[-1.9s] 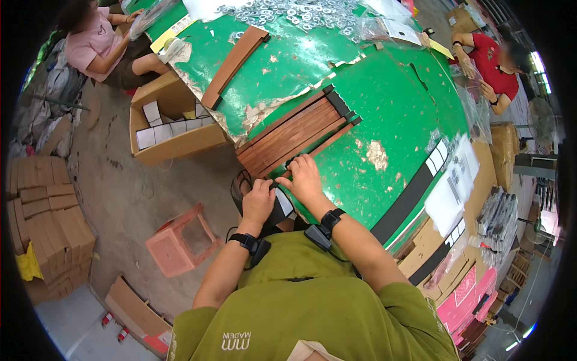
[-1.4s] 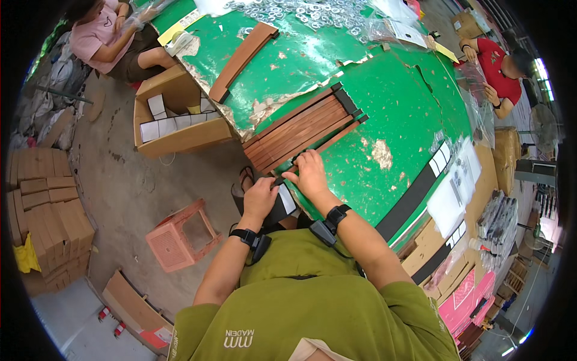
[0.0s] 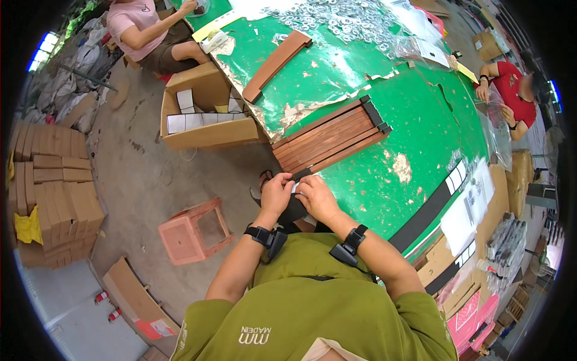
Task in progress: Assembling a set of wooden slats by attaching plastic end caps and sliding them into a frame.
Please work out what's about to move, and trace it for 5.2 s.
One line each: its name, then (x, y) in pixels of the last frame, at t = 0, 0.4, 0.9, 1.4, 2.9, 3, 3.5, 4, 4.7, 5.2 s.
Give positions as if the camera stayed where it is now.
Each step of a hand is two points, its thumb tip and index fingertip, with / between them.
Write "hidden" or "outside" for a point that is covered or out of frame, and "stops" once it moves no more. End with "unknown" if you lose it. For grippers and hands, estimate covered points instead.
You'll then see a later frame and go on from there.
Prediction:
left hand: (292, 181)/(288, 176) (287, 182)/(283, 184) (298, 193)/(294, 184) (288, 189)/(284, 184) (297, 183)/(293, 177) stops
right hand: (298, 197)/(298, 189) (294, 206)/(295, 202) (305, 184)/(306, 183) (312, 181)/(307, 158) (321, 180)/(312, 174) stops

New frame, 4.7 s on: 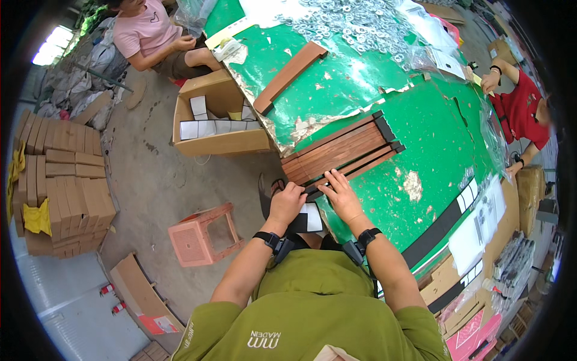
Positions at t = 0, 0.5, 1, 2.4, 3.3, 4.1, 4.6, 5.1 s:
right hand: (331, 195)/(321, 187) (334, 197)/(317, 186) (335, 199)/(318, 188) (307, 194)/(308, 191) (316, 211)/(321, 177) (324, 207)/(321, 189) stops

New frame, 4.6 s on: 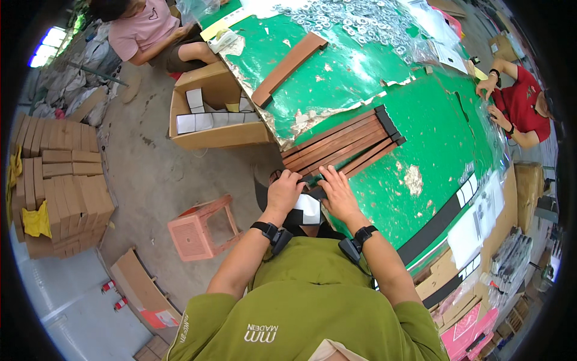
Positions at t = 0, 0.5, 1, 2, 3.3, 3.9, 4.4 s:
strip of black adhesive pads on white backing: (304, 211) (303, 210) (302, 209) (306, 214) (292, 222) (282, 204) (274, 197)
left hand: (303, 185)/(299, 178) (303, 184)/(300, 178) (303, 184)/(299, 178) (302, 188)/(297, 183) (297, 197)/(297, 186) (278, 176)/(276, 171) (280, 164)/(278, 160)
right hand: (325, 200)/(321, 183) (325, 199)/(320, 184) (326, 197)/(314, 180) (327, 193)/(312, 180) (328, 190)/(322, 175) (376, 185)/(378, 176) (282, 203)/(290, 194)

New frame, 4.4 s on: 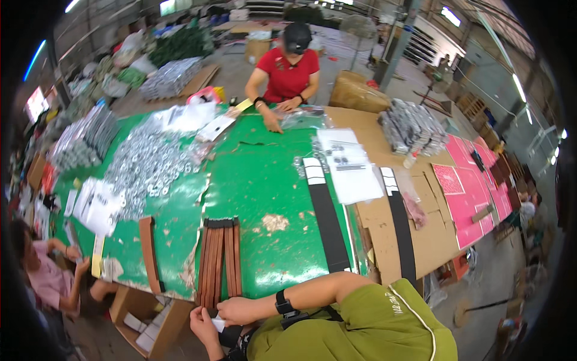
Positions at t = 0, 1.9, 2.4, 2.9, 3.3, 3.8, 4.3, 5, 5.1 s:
wooden slat: (219, 263) (226, 249) (226, 259) (227, 257) (228, 255) (228, 255) (229, 256) (235, 253) (236, 253)
strip of black adhesive pads on white backing: (224, 329) (236, 321) (253, 320) (249, 314) (248, 315) (248, 316) (249, 316) (255, 318) (256, 322)
left hand: (204, 309)/(202, 308) (217, 308)/(214, 306) (232, 307)/(226, 307) (229, 304)/(223, 304) (228, 304)/(223, 304) (229, 304)/(224, 305) (231, 307)/(224, 307) (237, 308)/(230, 306) (236, 309)/(228, 306)
right hand: (229, 326)/(227, 318) (230, 286)/(223, 274) unknown

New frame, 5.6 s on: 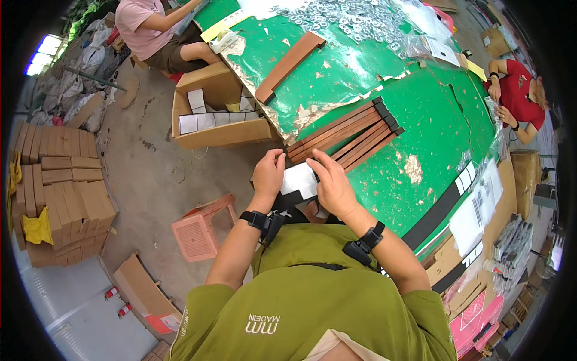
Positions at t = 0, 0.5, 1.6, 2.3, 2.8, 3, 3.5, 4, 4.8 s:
wooden slat: (340, 138) (340, 138) (350, 141) (352, 140) (352, 139) (352, 140) (350, 138) (351, 139) (355, 139)
strip of black adhesive pads on white backing: (297, 185) (293, 188) (303, 209) (303, 197) (303, 197) (303, 197) (303, 198) (303, 197) (296, 201)
left hand: (283, 155)/(280, 152) (286, 160)/(283, 157) (304, 179)/(298, 174) (303, 172)/(297, 167) (303, 171)/(298, 168) (303, 172)/(298, 168) (303, 175)/(299, 168) (301, 172)/(298, 169) (290, 174)/(286, 171)
right hand: (318, 181)/(308, 166) (301, 198)/(298, 194) (316, 179)/(317, 162) (315, 179)/(314, 163) (316, 180)/(315, 163) (316, 181)/(314, 162) (317, 179)/(308, 161) unknown

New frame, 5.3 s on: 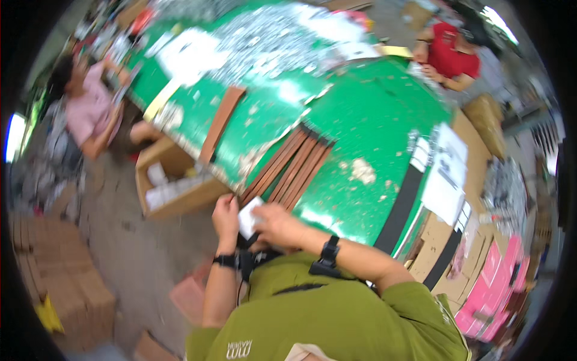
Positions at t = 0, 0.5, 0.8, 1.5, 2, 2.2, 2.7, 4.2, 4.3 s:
strip of black adhesive pads on white backing: (251, 220) (256, 233) (265, 241) (258, 254) (263, 246) (265, 237) stops
left hand: (232, 199)/(229, 198) (249, 204)/(245, 198) (262, 217)/(259, 202) (253, 229)/(250, 224) (253, 222)/(249, 218) (255, 213)/(250, 209) stops
right hand: (260, 237)/(256, 228) (267, 216)/(264, 212) (271, 209)/(269, 202) (270, 209)/(266, 199) (272, 216)/(267, 200) (277, 216)/(269, 203) (267, 203)/(265, 196) (274, 215)/(269, 198) (274, 215)/(269, 198)

